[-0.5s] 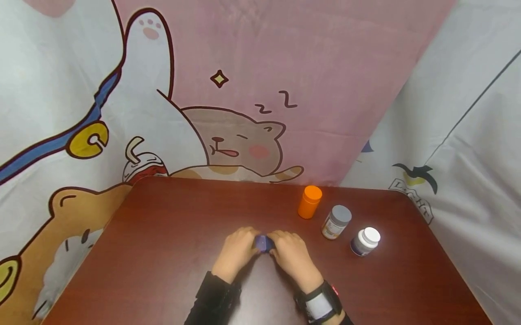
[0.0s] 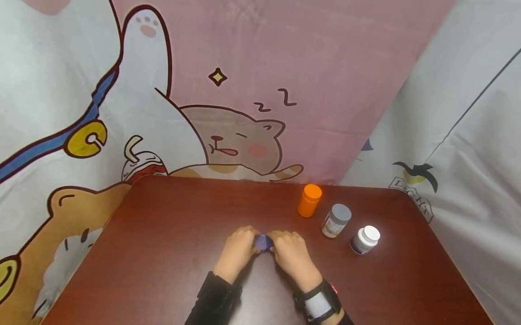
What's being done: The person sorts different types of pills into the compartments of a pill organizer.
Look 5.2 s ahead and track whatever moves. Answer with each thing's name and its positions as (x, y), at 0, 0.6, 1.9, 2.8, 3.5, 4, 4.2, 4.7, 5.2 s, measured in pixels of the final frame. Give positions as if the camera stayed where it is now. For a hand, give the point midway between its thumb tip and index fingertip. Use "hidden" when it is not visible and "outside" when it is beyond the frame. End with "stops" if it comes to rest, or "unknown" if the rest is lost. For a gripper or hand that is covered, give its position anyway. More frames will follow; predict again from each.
white pill bottle with dark label: (364, 241) (364, 241) hidden (361, 244) (313, 268) (270, 289) stops
white bottle cap: (371, 233) (371, 233) (371, 233) (369, 237) (319, 261) (273, 284) (271, 285) (273, 282) (273, 280)
left hand: (258, 246) (259, 246) (258, 247) (258, 241) (279, 275) (272, 291) stops
right hand: (269, 245) (270, 225) (338, 237) (366, 236) (314, 263) (267, 291) (261, 292) (263, 287) (266, 286)

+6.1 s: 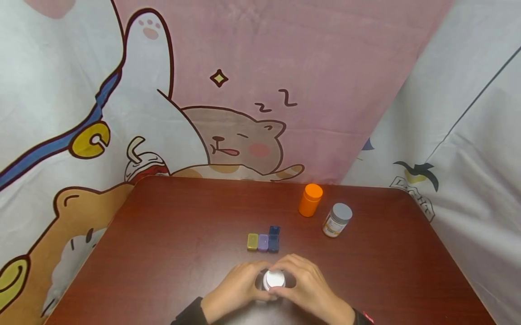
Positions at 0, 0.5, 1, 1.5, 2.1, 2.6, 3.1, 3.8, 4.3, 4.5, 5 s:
right hand: (270, 285) (270, 287) (273, 286) (268, 288) (268, 291) (271, 286) (278, 293) (265, 293) (267, 296) (268, 294) (282, 295)

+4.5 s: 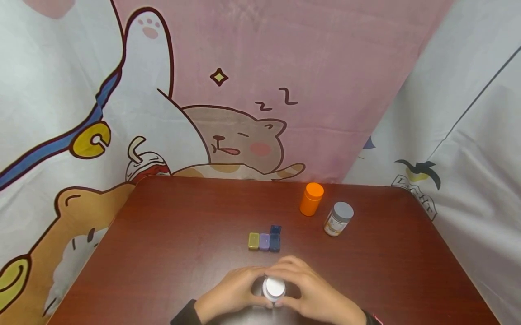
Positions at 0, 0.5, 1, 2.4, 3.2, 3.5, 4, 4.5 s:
white bottle cap: (275, 287) (275, 285) (275, 285) (323, 272) (352, 281) (352, 285) (353, 283) (353, 280)
left hand: (273, 293) (274, 295) (274, 293) (274, 294) (275, 295) (273, 295) (252, 248) (261, 241)
right hand: (269, 293) (283, 294) (272, 291) (317, 277) (352, 286) (351, 290) (319, 281) (271, 295)

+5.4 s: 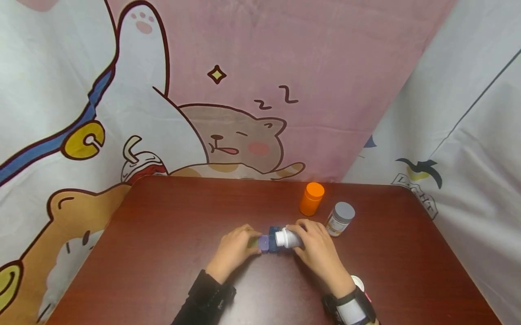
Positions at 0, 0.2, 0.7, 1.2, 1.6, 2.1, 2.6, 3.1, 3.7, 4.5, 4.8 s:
white pill bottle with dark label: (291, 238) (289, 237) (288, 237) (288, 237) (288, 237) (295, 239) (285, 278) (273, 294) stops
left hand: (260, 246) (260, 246) (260, 246) (260, 246) (260, 246) (261, 246) (261, 246) (263, 245) (259, 260) (274, 296) (276, 299)
right hand: (290, 240) (289, 239) (288, 239) (288, 237) (289, 237) (296, 244) (282, 285) (272, 301) (278, 296) (358, 299) (356, 293)

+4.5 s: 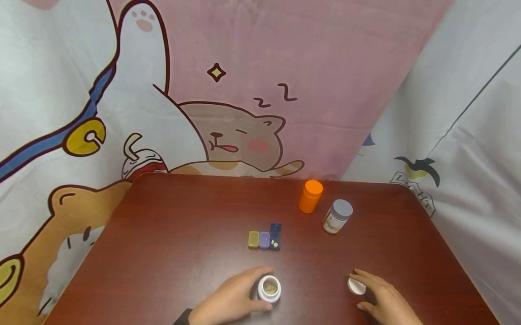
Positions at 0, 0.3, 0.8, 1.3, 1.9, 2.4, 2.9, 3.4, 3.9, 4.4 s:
white bottle cap: (357, 285) (356, 287) (346, 280) (302, 273) (272, 282) (271, 285) stops
right hand: (355, 295) (353, 289) (341, 284) (301, 281) (270, 288) (269, 291) (265, 294) (267, 297) (277, 281) (268, 288)

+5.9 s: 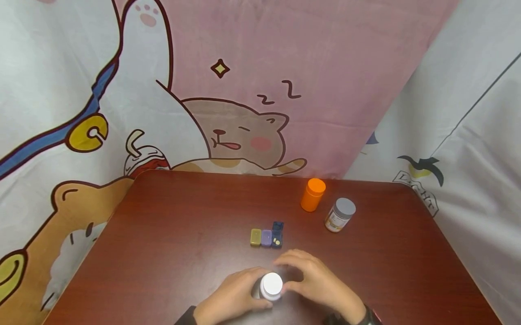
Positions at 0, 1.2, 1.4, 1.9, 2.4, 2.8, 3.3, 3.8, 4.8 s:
white pill bottle with dark label: (270, 288) (270, 288) (271, 288) (271, 288) (270, 287) (269, 285) (311, 249) (360, 238) (364, 240)
white bottle cap: (273, 283) (273, 284) (273, 284) (273, 284) (273, 284) (272, 280) (317, 241) (368, 230) (373, 231)
left hand: (272, 295) (274, 294) (273, 295) (272, 294) (273, 294) (272, 291) (265, 276) (265, 275) (263, 272)
right hand: (276, 281) (276, 285) (279, 280) (272, 287) (272, 293) (273, 291) (317, 250) (369, 234) (377, 232)

